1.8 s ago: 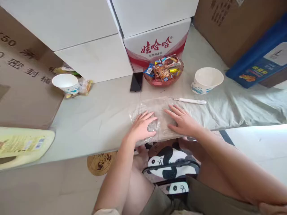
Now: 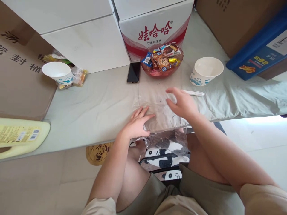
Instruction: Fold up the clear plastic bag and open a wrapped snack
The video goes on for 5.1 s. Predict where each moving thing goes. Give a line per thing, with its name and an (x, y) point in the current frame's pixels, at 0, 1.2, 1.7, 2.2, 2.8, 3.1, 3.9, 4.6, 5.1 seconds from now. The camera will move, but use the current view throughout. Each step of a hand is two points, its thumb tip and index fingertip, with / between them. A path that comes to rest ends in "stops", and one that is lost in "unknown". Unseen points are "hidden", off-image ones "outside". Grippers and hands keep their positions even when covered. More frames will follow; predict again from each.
clear plastic bag: (162, 122) (157, 115) (155, 114) (157, 114) (158, 122) (159, 132) (157, 105) (160, 101) (156, 105)
left hand: (148, 133)/(155, 116) (143, 118)/(144, 105) (135, 111)/(137, 112) (129, 103)/(127, 99) (142, 110)/(142, 104) (146, 113)/(149, 100) (143, 103)/(142, 102) (153, 103)/(150, 97) (152, 104)/(150, 100)
right hand: (167, 100)/(164, 93) (167, 117)/(161, 106) (177, 107)/(176, 108) (183, 96)/(186, 97) (175, 108)/(172, 102) (156, 128)/(157, 124) (170, 104)/(168, 107) (170, 98)/(174, 87) (168, 103)/(164, 100)

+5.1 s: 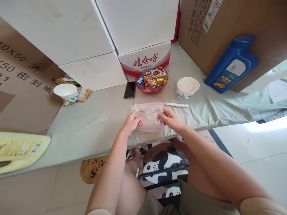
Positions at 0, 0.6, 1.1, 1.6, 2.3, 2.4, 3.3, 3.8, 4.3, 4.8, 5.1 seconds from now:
clear plastic bag: (148, 116) (149, 112) (151, 114) (151, 114) (192, 78) (194, 83) hidden hidden hidden hidden hidden
yellow snack in clear wrapping: (84, 94) (84, 94) (84, 94) (84, 94) (84, 94) (84, 94) (84, 94) (84, 94) (84, 93) (117, 120) (140, 123)
left hand: (145, 115)/(144, 112) (137, 108)/(138, 109) (152, 116)/(146, 107) (151, 111)/(150, 110) (185, 82)/(187, 81) (188, 83)/(191, 83) (190, 92)/(193, 92) (109, 120)/(110, 118) (93, 100)/(89, 99) (111, 118)/(113, 122) (140, 120)/(133, 110)
right hand: (157, 115)/(155, 112) (158, 108)/(160, 105) (156, 115)/(156, 113) (153, 115)/(153, 110) (158, 111)/(155, 111) (157, 111)/(155, 112) (152, 109)/(151, 112) (140, 123)/(134, 121) (126, 133)/(122, 131) (133, 126)/(129, 118) (153, 123)/(146, 121)

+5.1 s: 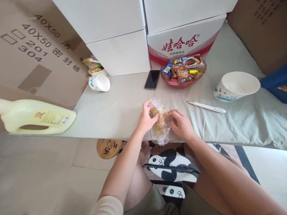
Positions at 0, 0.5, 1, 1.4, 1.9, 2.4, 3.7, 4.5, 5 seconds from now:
yellow snack in clear wrapping: (160, 119) (160, 115) (161, 117) (170, 114) (164, 116) (167, 113) (173, 113) (174, 116) (175, 109)
left hand: (159, 115)/(153, 103) (160, 105)/(155, 98) (162, 112)/(156, 110) (170, 122)/(173, 122) (167, 120)/(166, 112) (163, 110)/(161, 106) (171, 111)/(165, 109) (162, 106)/(160, 103) (150, 105)/(149, 103)
right hand: (173, 121)/(166, 118) (165, 127)/(157, 120) (168, 115)/(168, 117) (176, 110)/(176, 108) (170, 116)/(164, 110) (171, 109)/(171, 104) (197, 111)/(193, 103) (200, 111)/(197, 101) (205, 109)/(200, 105)

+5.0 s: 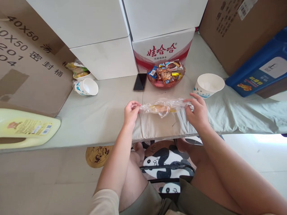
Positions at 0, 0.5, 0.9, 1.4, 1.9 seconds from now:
yellow snack in clear wrapping: (161, 108) (162, 113) (160, 113) (167, 113) (180, 103)
left hand: (140, 106)/(139, 104) (151, 112)/(151, 109) (152, 112)/(153, 113) (154, 103)/(153, 109) (134, 105)/(134, 108)
right hand: (187, 106)/(182, 103) (172, 116)/(168, 115) (171, 113)/(166, 115) (166, 118)/(163, 108) (175, 109)/(178, 101)

